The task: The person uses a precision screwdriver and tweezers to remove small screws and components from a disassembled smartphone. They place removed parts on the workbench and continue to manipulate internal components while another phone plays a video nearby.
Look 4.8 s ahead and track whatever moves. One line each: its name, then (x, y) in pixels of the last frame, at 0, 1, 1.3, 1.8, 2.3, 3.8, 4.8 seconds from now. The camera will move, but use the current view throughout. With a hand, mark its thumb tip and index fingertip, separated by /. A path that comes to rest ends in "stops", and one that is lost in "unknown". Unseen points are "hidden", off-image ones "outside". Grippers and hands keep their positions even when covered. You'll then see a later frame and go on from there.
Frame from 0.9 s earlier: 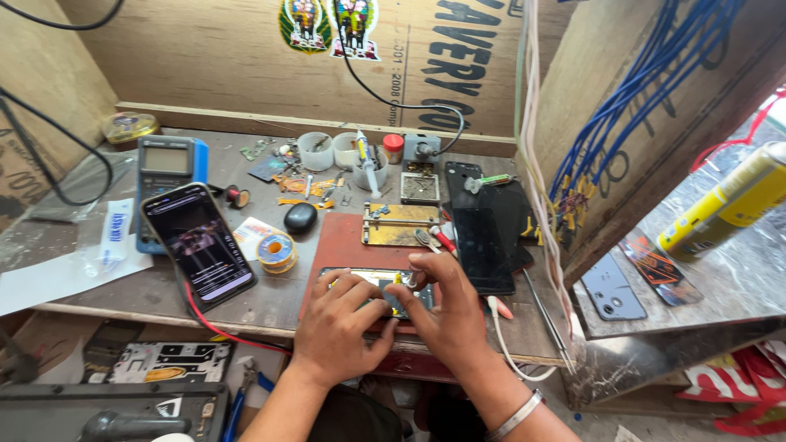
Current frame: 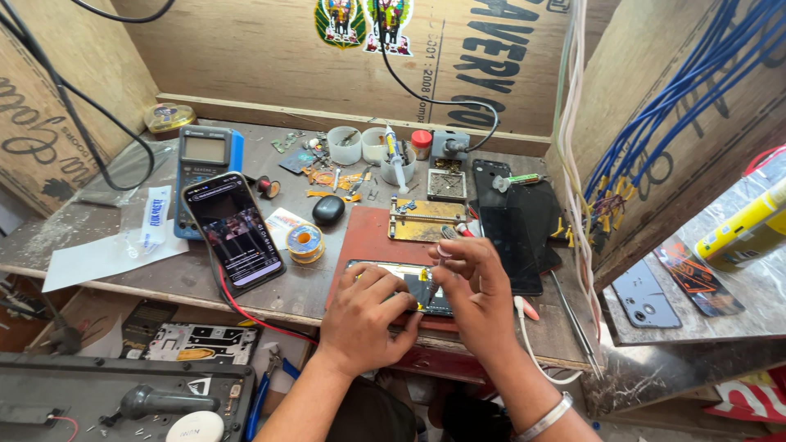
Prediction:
silver precision screwdriver: (438, 268) (477, 267) (476, 275) (460, 289) (460, 292) (487, 277) (467, 284)
right hand: (437, 274)/(446, 248) (470, 283)/(499, 236) (468, 293)/(492, 245) (442, 310)/(468, 265) (459, 285)/(464, 264) (480, 291)/(512, 247) (462, 290)/(472, 260)

